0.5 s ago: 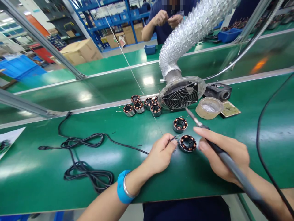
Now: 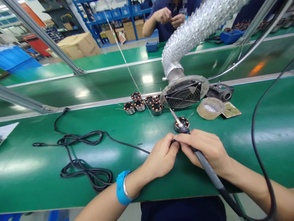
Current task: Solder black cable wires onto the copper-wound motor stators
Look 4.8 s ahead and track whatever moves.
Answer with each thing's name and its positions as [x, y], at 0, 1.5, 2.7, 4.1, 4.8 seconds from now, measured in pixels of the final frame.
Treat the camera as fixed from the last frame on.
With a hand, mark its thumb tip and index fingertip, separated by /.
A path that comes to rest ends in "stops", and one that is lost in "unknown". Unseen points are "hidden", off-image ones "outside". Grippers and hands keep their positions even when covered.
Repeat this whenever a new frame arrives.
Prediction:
soldering iron: [200, 157] [250, 183] [253, 176] [202, 149] [203, 153]
bundled black cable: [85, 172] [92, 171] [93, 170] [99, 164] [121, 159]
left hand: [178, 141]/[176, 147] [179, 140]/[174, 149] [179, 140]/[175, 149] [185, 143]/[175, 147] [189, 141]/[174, 151]
right hand: [185, 141]/[177, 138] [220, 167]/[211, 156] [227, 160]/[221, 151] [191, 142]/[186, 137] [193, 144]/[188, 139]

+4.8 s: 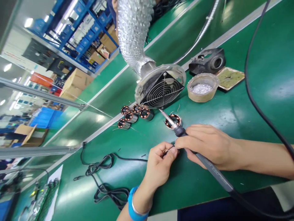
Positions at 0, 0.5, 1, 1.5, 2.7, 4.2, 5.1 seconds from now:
soldering iron: [198, 156] [198, 156] [198, 154] [199, 155] [200, 155] [201, 154] [196, 145]
bundled black cable: [109, 193] [112, 192] [112, 192] [112, 191] [111, 194] [107, 196] [99, 200]
left hand: [179, 146]/[175, 155] [182, 149]/[176, 152] [179, 148]/[178, 153] [179, 147]/[176, 155] [181, 148]/[180, 149] [177, 147]/[179, 149] [179, 146]/[182, 147]
right hand: [186, 147]/[177, 144] [187, 147]/[178, 143] [186, 147]/[175, 143] [186, 148]/[177, 143] [186, 148]/[176, 144] [187, 146]/[178, 144] [181, 144]/[171, 137]

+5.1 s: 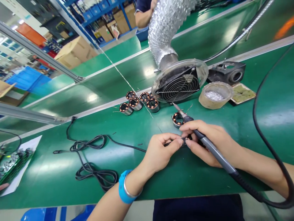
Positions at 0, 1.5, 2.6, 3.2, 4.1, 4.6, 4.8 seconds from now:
soldering iron: [206, 142] [207, 149] [207, 145] [205, 149] [221, 136] [217, 134] [217, 136]
copper-wound motor stator: [187, 141] [195, 144] [193, 143] [194, 151] [196, 163] stops
copper-wound motor stator: [178, 119] [178, 119] [178, 119] [178, 119] [192, 130] [190, 135] [192, 136]
left hand: [185, 141]/[184, 143] [182, 142]/[177, 147] [181, 142]/[180, 148] [180, 147]/[182, 152] [177, 136]/[182, 139] [176, 133]/[173, 137] [182, 139]/[178, 140]
right hand: [188, 139]/[182, 129] [190, 143]/[183, 137] [189, 145]/[184, 133] [188, 143]/[183, 137] [195, 144]/[203, 123] [193, 143]/[198, 124] [195, 146]/[199, 127]

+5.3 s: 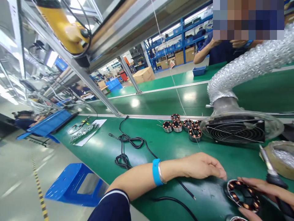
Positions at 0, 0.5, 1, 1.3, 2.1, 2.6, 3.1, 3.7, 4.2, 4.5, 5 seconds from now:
soldering iron: [286, 208] [280, 200] [277, 216] [270, 210] [279, 217] [282, 217] outside [272, 209] [278, 199] [261, 201] [254, 217]
copper-wound motor stator: [242, 193] [241, 194] [234, 189] [232, 187] [235, 190] [237, 193] stops
bundled black cable: [132, 141] [132, 141] [132, 141] [132, 141] [132, 141] [132, 141] [140, 147] [141, 148] [147, 149] [147, 149] [146, 146]
left hand: [227, 179]/[224, 179] [225, 203]/[210, 189] [242, 189]/[214, 184] [235, 198]/[208, 183] [260, 214]/[227, 205] [237, 194]/[222, 195] [203, 191]/[193, 186] [223, 179]/[215, 192] [225, 167]/[222, 171] [221, 163]/[212, 171] [218, 182]/[214, 186]

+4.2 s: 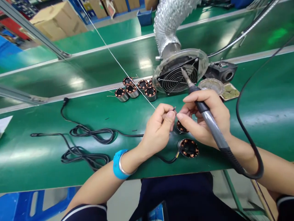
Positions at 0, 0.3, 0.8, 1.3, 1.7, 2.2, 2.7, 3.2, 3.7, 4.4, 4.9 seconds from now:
soldering iron: [208, 117] [198, 124] [195, 137] [201, 126] [225, 121] [225, 117] [220, 123] [221, 131] [222, 131] [224, 130] [224, 129]
bundled black cable: [93, 133] [94, 132] [84, 128] [79, 124] [90, 122] [97, 120] [100, 119] [101, 119] [102, 119] stops
left hand: [176, 111]/[174, 117] [173, 110]/[168, 121] [173, 127]/[170, 131] [178, 121]/[169, 131] [170, 121]/[169, 127] [170, 120]/[166, 130] stops
right hand: [179, 117]/[184, 101] [174, 127]/[181, 112] [176, 126]/[173, 121] [179, 121]/[180, 113] [204, 119]/[196, 105] [205, 116]/[200, 114] [202, 122]/[196, 119] [203, 127]/[195, 123] [204, 127]/[197, 123] [206, 128]/[198, 122] [205, 126]/[199, 119]

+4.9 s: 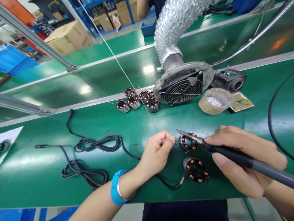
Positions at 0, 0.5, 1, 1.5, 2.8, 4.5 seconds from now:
soldering iron: [241, 159] [241, 160] [210, 155] [214, 153] [248, 157] hidden
bundled black cable: [97, 144] [97, 144] [96, 145] [95, 146] [96, 146] [95, 149]
left hand: [174, 137]/[170, 147] [174, 137]/[170, 147] [179, 142]/[174, 150] [183, 140]/[174, 147] [178, 139]/[173, 147] [181, 145]/[179, 144]
right hand: [216, 150]/[207, 142] [217, 153]/[207, 145] [183, 141]/[177, 139] [184, 142]/[183, 137] [220, 150]/[212, 148] unknown

